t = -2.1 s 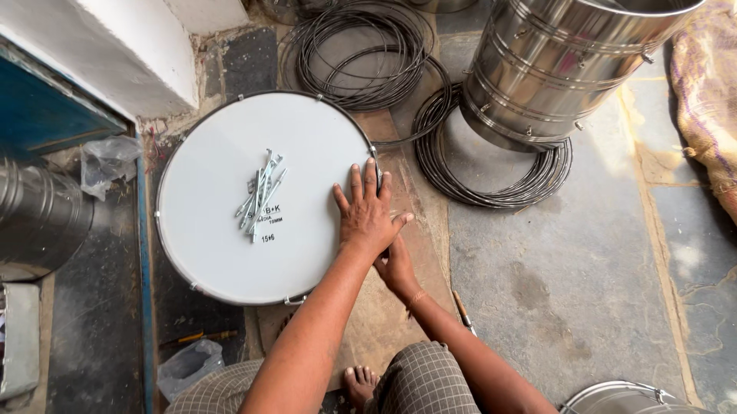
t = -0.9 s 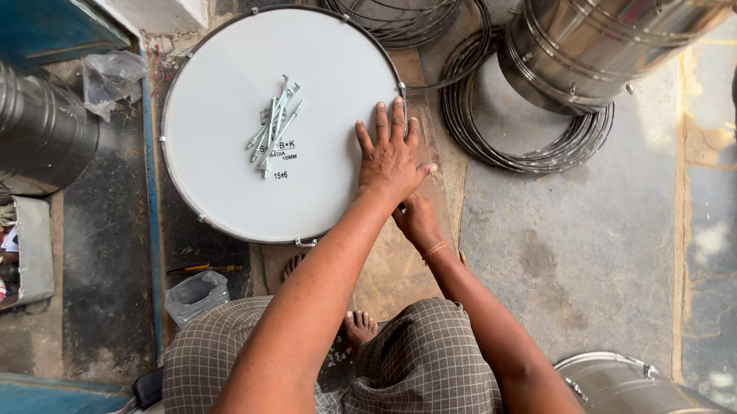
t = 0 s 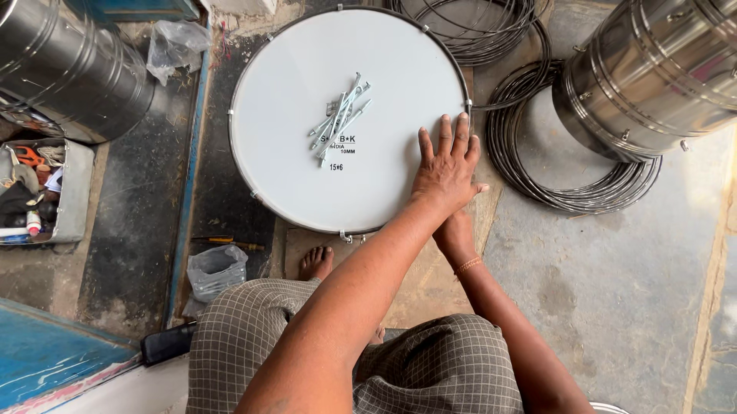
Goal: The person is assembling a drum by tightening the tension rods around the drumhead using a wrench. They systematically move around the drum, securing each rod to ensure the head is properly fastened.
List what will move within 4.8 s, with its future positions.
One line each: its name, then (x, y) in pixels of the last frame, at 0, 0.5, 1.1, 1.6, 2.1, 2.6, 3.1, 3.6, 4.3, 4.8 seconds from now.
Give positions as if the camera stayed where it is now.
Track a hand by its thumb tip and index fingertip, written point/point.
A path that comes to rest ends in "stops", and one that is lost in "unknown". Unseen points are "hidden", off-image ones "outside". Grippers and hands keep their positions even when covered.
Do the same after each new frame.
bunch of silver tension rods: (340, 116) (340, 116) (344, 145) (239, 255) (254, 279) hidden hidden hidden hidden hidden
small steel wrench: hidden hidden hidden hidden hidden hidden hidden hidden (442, 303) (360, 247)
left hand: (487, 187)/(474, 134) (485, 171)/(469, 122) (337, 156)/(330, 153) (243, 265)/(234, 258) (252, 292)/(249, 291) (338, 240)/(331, 231) (368, 265)/(361, 252) (303, 264)/(290, 233) (375, 231)/(366, 211) (378, 231)/(366, 211)
right hand: (429, 207)/(436, 188) (438, 227)/(437, 213) (523, 361)/(519, 342) (511, 376)/(509, 361) (508, 345)/(503, 337) outside/(590, 404) outside outside (453, 321)/(443, 289) (355, 255)/(357, 251)

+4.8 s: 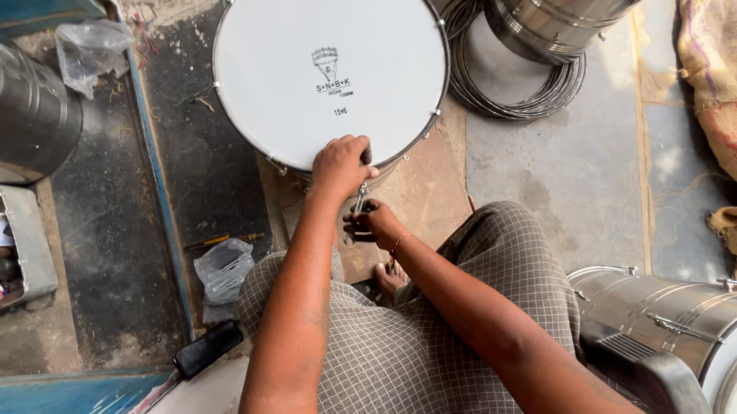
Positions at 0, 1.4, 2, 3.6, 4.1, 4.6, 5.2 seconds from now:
small steel wrench: (358, 207) (360, 200) (377, 205) (384, 184) (371, 209) (389, 186) (365, 202)
right hand: (356, 215)/(355, 212) (343, 206)/(345, 196) (379, 219)/(383, 216) (398, 198)/(390, 196) (368, 218)/(372, 215) (404, 187)/(400, 188) (353, 206)/(356, 200)

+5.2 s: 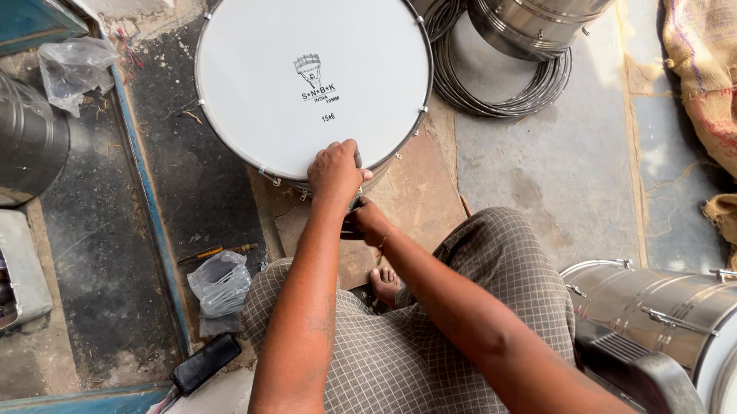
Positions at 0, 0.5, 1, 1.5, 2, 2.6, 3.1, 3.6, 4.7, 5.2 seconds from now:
steel drum with white printed drumhead: (313, 78) (313, 78) (317, 89) (328, 102) (319, 87) stops
small steel wrench: (355, 205) (384, 184) (400, 147) (445, 138) (360, 228) (361, 222) (356, 218) (356, 213) (356, 220) (358, 208)
left hand: (371, 174)/(352, 159) (382, 173)/(362, 162) (245, 144)/(233, 151) (320, 188)/(301, 184) (371, 203)/(337, 151) (375, 157)/(359, 135) (395, 140)/(367, 109) (390, 140)/(366, 114) (361, 178)/(316, 134) (367, 196)/(329, 150)
right hand: (343, 210)/(345, 203) (398, 182)/(400, 187) (389, 154)/(392, 162) (436, 155)/(432, 153) (356, 242)/(355, 238) (360, 210)/(364, 213) (358, 199)/(353, 204) (355, 196)/(355, 204) (349, 223)/(346, 221) (349, 211)/(340, 211)

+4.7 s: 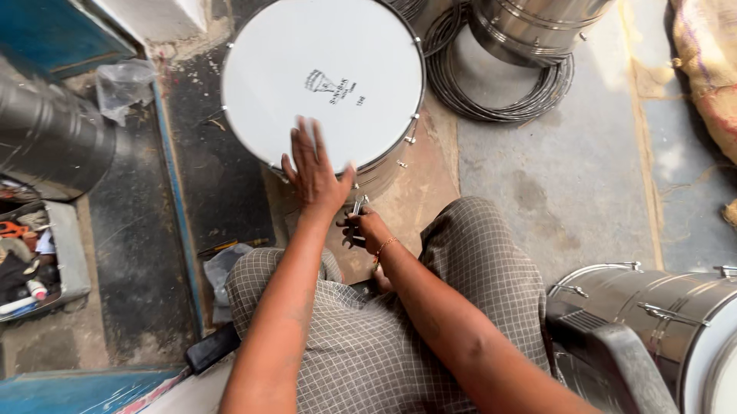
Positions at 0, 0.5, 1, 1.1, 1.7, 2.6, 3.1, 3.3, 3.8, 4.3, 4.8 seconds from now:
small steel wrench: (356, 213) (359, 202) (388, 193) (371, 204) (366, 202) (359, 197) (362, 194) (376, 191) (365, 193) (353, 195) (341, 198)
left hand: (354, 169)/(311, 127) (360, 186)/(325, 143) (360, 180)/(330, 141) (361, 180)/(326, 139) (359, 183)/(336, 142) (361, 181)/(339, 137) (360, 178)/(339, 137) (360, 178)/(337, 135) (365, 181)/(339, 145) (367, 180)/(340, 145) (365, 184)/(337, 152)
right hand: (350, 215)/(347, 213) (350, 204)/(342, 205) (382, 199)/(382, 200) (373, 212)/(372, 214) (337, 196)/(330, 195) (341, 191)/(331, 189) (363, 206)/(367, 202) (373, 206)/(377, 201) (330, 207)/(339, 205) (328, 201)/(332, 204) (335, 204)/(336, 206)

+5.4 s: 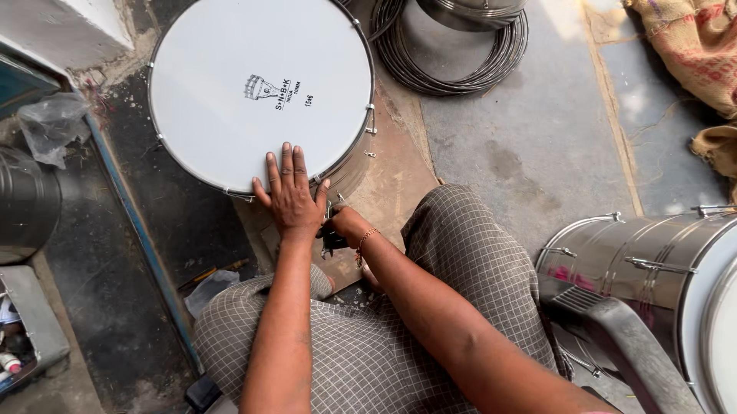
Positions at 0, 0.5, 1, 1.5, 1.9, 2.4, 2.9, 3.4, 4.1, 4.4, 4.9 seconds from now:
steel drum with white printed drumhead: (263, 90) (263, 90) (263, 90) (263, 90) (263, 90) (281, 108) (261, 130) (253, 98) stops
small steel wrench: (329, 214) (332, 200) (341, 210) (329, 207) (335, 211) (362, 177) (388, 97) (376, 214) (365, 165) (367, 196) (360, 170)
left hand: (327, 181)/(296, 149) (327, 181)/(296, 151) (330, 188)/(290, 150) (330, 197)/(291, 153) (313, 186)/(263, 152) (209, 177)/(208, 184) (321, 206)/(321, 218) (360, 188)/(325, 133) (353, 147)/(353, 120) stops
right hand: (321, 220)/(321, 220) (330, 203)/(328, 201) (340, 218)/(341, 215) (318, 215)/(317, 210) (340, 224)/(341, 222) (344, 176)/(353, 174) (382, 111)/(386, 113) (370, 204)/(369, 206) (376, 165)/(380, 167) (369, 198)/(367, 200) (366, 168)/(368, 172)

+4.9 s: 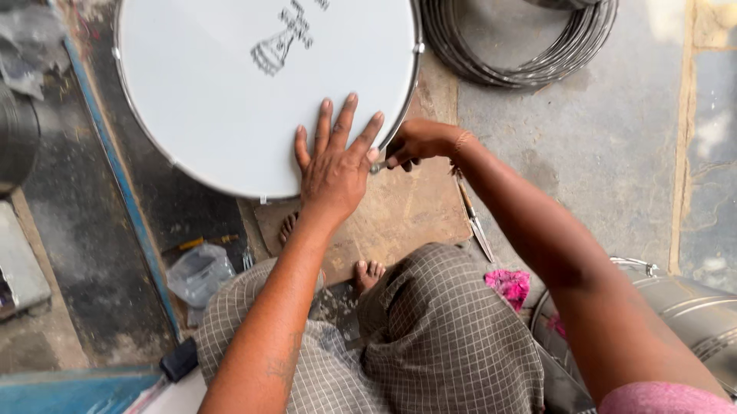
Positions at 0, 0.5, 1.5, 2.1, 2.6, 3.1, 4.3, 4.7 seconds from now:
steel drum with white printed drumhead: (267, 67) (267, 67) (267, 67) (267, 67) (267, 67) (267, 67) (282, 67) (236, 80)
small steel wrench: (385, 163) (371, 215) (399, 211) (377, 185) (389, 211) (386, 181) (422, 100) (433, 127)
left hand: (373, 150)/(382, 119) (379, 158)/(380, 119) (375, 159)/(375, 125) (365, 163)/(374, 128) (368, 163)/(378, 129) (367, 165)/(378, 130) (248, 150)/(220, 151) (304, 190)/(294, 194)
right hand: (392, 163)/(393, 166) (375, 192)/(371, 189) (399, 214)/(397, 212) (380, 192)/(376, 189) (389, 211)/(386, 207) (390, 187)/(384, 187) (396, 113)/(413, 112) (431, 139)/(424, 141)

